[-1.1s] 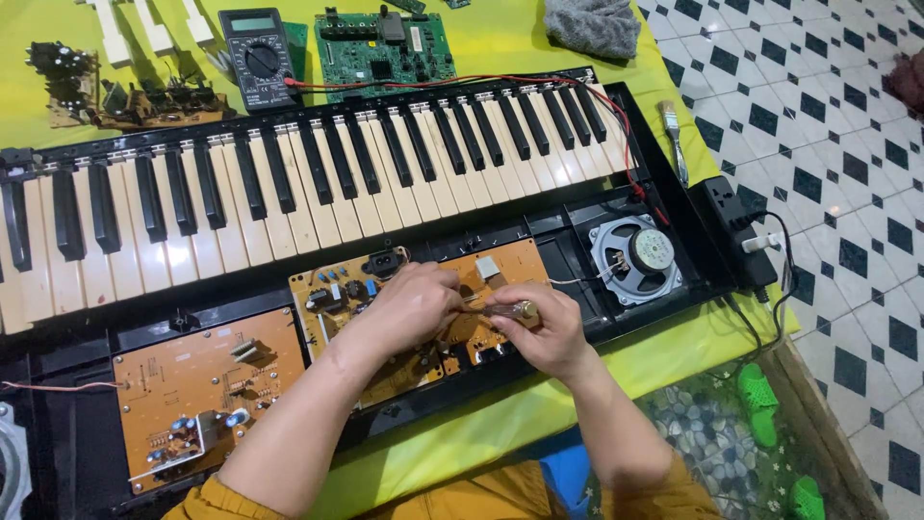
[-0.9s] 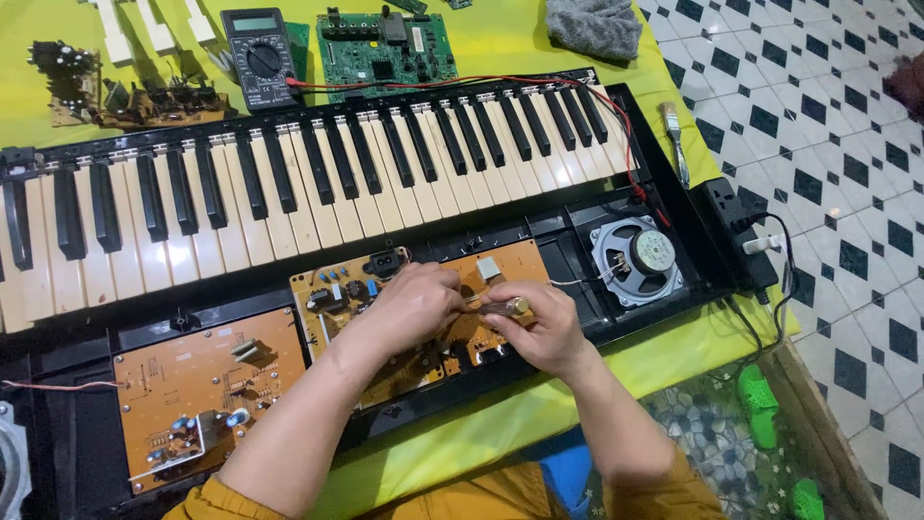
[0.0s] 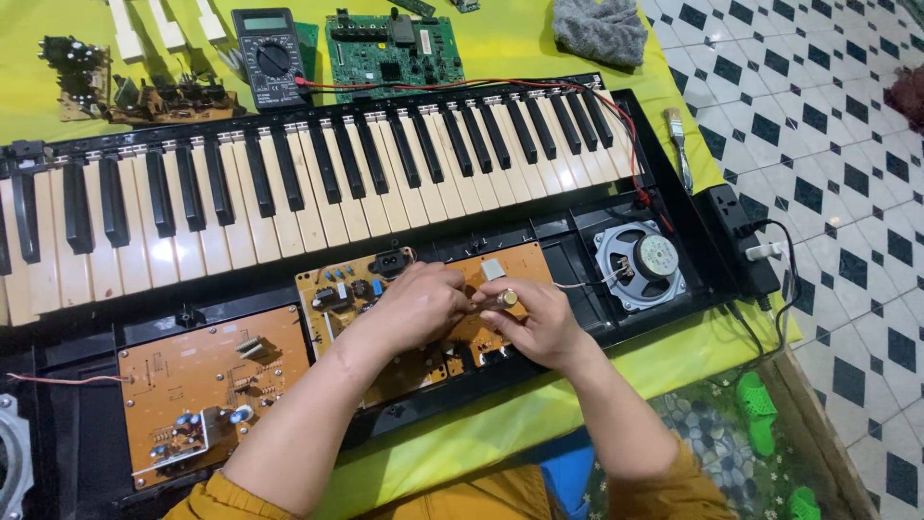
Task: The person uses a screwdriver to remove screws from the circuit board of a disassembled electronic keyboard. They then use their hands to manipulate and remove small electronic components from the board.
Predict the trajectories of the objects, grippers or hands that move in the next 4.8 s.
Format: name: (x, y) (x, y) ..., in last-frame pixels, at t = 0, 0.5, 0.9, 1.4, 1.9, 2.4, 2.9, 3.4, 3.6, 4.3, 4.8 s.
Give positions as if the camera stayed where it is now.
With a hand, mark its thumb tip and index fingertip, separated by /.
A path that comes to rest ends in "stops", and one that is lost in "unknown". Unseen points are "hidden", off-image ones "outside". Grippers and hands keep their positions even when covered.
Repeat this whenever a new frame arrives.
left hand: (469, 313)/(449, 315) (460, 311)/(451, 314) (465, 320)/(468, 315) (473, 325)/(464, 316) (471, 322)/(464, 317) (478, 328)/(470, 306) (490, 326)/(497, 309) (479, 320)/(483, 309) (491, 316)/(493, 293) (482, 320)/(490, 242) (497, 322)/(494, 250)
right hand: (480, 312)/(483, 286) (478, 310)/(484, 287) (479, 311)/(484, 290) (475, 314)/(482, 295) (476, 322)/(476, 288) (476, 303)/(491, 288) (469, 305)/(483, 270) (474, 296)/(491, 272) (472, 305)/(476, 279) (474, 311)/(465, 294) (457, 313)/(479, 289)

